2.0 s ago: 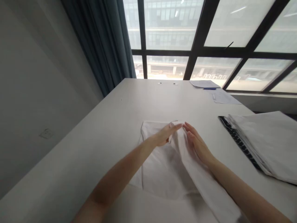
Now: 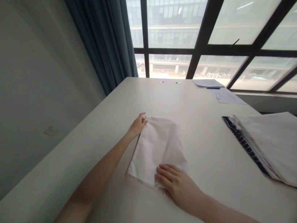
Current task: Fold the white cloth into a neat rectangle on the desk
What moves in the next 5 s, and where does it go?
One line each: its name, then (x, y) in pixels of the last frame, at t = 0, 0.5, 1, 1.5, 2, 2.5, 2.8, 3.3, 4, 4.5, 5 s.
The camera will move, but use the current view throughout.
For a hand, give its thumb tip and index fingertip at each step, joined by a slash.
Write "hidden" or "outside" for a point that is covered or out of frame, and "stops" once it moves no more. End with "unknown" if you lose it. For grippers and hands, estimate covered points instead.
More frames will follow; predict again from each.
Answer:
left hand: (146, 121)/(146, 114) (144, 141)/(141, 131) (152, 161)/(153, 151) (146, 167)/(141, 147) (138, 175)/(140, 154) (137, 169)/(139, 158) (136, 166)/(138, 156) (135, 162)/(135, 155) (140, 173)/(141, 156) (134, 170)/(140, 157) (135, 171)/(142, 158)
right hand: (161, 186)/(152, 178) (181, 190)/(167, 174) (183, 176)/(172, 166) (183, 197)/(172, 178) (185, 204)/(172, 192) (182, 202)/(170, 191) (171, 196)/(162, 186) (164, 191)/(163, 187) (170, 182)/(161, 179) (172, 193)/(160, 184) (180, 194)/(165, 185)

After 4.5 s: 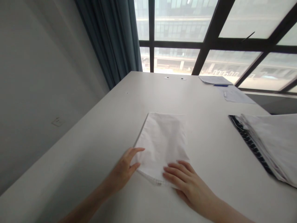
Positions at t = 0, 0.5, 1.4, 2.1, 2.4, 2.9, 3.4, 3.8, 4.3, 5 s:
folded white cloth: (163, 145) (162, 146) (163, 145) (164, 145) (163, 145) (160, 141) stops
left hand: (137, 162)/(144, 150) (138, 163)/(146, 152) (150, 166)/(156, 152) (174, 187)/(180, 163) (167, 191)/(181, 174) (134, 150)/(145, 149) (150, 165)/(159, 154) (156, 160)/(161, 158) (161, 161)/(161, 144) (157, 164)/(157, 144)
right hand: (174, 186)/(162, 176) (182, 188)/(168, 178) (170, 184)/(159, 179) (187, 131)/(182, 123) (183, 116)/(182, 112) (195, 139)/(192, 132) (193, 143)/(194, 141) (190, 137)/(185, 128) (165, 146)/(163, 133) (183, 145)/(178, 133)

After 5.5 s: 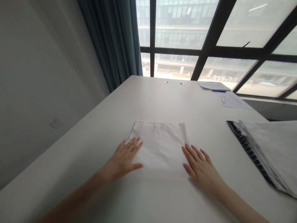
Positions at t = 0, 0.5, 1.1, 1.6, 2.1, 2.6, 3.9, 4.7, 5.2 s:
folded white cloth: (159, 149) (160, 149) (159, 149) (160, 148) (163, 150) (163, 148) (166, 152) stops
left hand: (142, 165)/(143, 144) (154, 169)/(153, 147) (143, 174)/(144, 146) (135, 177)/(145, 159) (143, 182)/(152, 180) unknown
right hand: (185, 163)/(182, 148) (156, 167)/(158, 147) (171, 179)/(168, 152) (190, 152)/(185, 139) (195, 143)/(189, 135) (183, 139)/(176, 132) (166, 165)/(160, 154) (164, 187)/(160, 186) (156, 188)/(149, 178)

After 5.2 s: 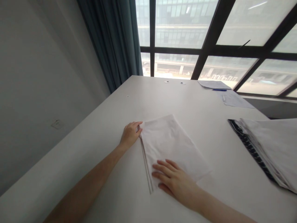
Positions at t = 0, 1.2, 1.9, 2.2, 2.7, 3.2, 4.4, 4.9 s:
folded white cloth: (170, 151) (174, 134) stops
left hand: (140, 128)/(142, 123) (159, 146)/(163, 144) (157, 148)/(160, 143) (155, 149)/(157, 143) (155, 146)/(156, 144) (154, 145)/(154, 145) (149, 150)/(148, 145) (147, 148)/(144, 149)
right hand: (159, 186)/(152, 176) (186, 168)/(184, 168) (202, 151)/(200, 152) (200, 153)/(198, 150) (201, 151)/(197, 149) (202, 152)/(198, 150) (167, 150)/(165, 149) (165, 148)/(164, 152)

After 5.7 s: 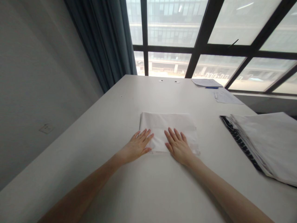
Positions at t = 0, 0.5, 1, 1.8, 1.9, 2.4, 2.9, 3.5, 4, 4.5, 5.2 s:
folded white cloth: (168, 133) (166, 140) (166, 140) (169, 140) (168, 141) (168, 141) (168, 143) (168, 143) (170, 148) (171, 153) (171, 156)
left hand: (151, 148)/(153, 136) (157, 129)/(158, 125) (159, 131)/(158, 120) (146, 120)/(148, 116) (143, 119)/(146, 114) (142, 115)/(143, 112) (142, 115)/(144, 115) (144, 116)/(146, 116) (148, 121)/(149, 121) (154, 126)/(156, 123) (161, 131)/(153, 128)
right hand: (167, 143)/(165, 132) (168, 127)/(166, 125) (166, 128)/(165, 120) (185, 122)/(188, 118) (185, 122)/(188, 118) (192, 117)/(188, 117) (189, 119)/(190, 119) (189, 120)/(190, 119) (190, 122)/(188, 121) (175, 133)/(177, 132) (171, 130)/(180, 131)

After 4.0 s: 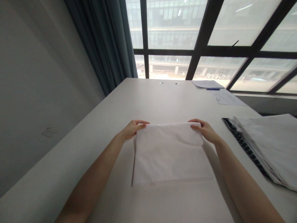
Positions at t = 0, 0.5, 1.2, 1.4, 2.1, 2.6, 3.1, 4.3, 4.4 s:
folded white cloth: (171, 153) (173, 159) (172, 161) (172, 161) (172, 164) (171, 165) (172, 165) stops
left hand: (148, 126)/(149, 124) (154, 130)/(156, 127) (162, 135)/(153, 132) (162, 134)/(153, 132) (164, 133)/(157, 133) (164, 132)/(156, 134) (157, 132)/(146, 136) (144, 133)/(147, 134) (144, 134)/(147, 134)
right hand: (191, 125)/(189, 124) (176, 138)/(178, 136) (172, 134)/(181, 135) (173, 132)/(183, 135) (173, 132)/(182, 137) (177, 130)/(187, 136) (177, 131)/(188, 137) (187, 133)/(192, 138) (190, 133)/(193, 138)

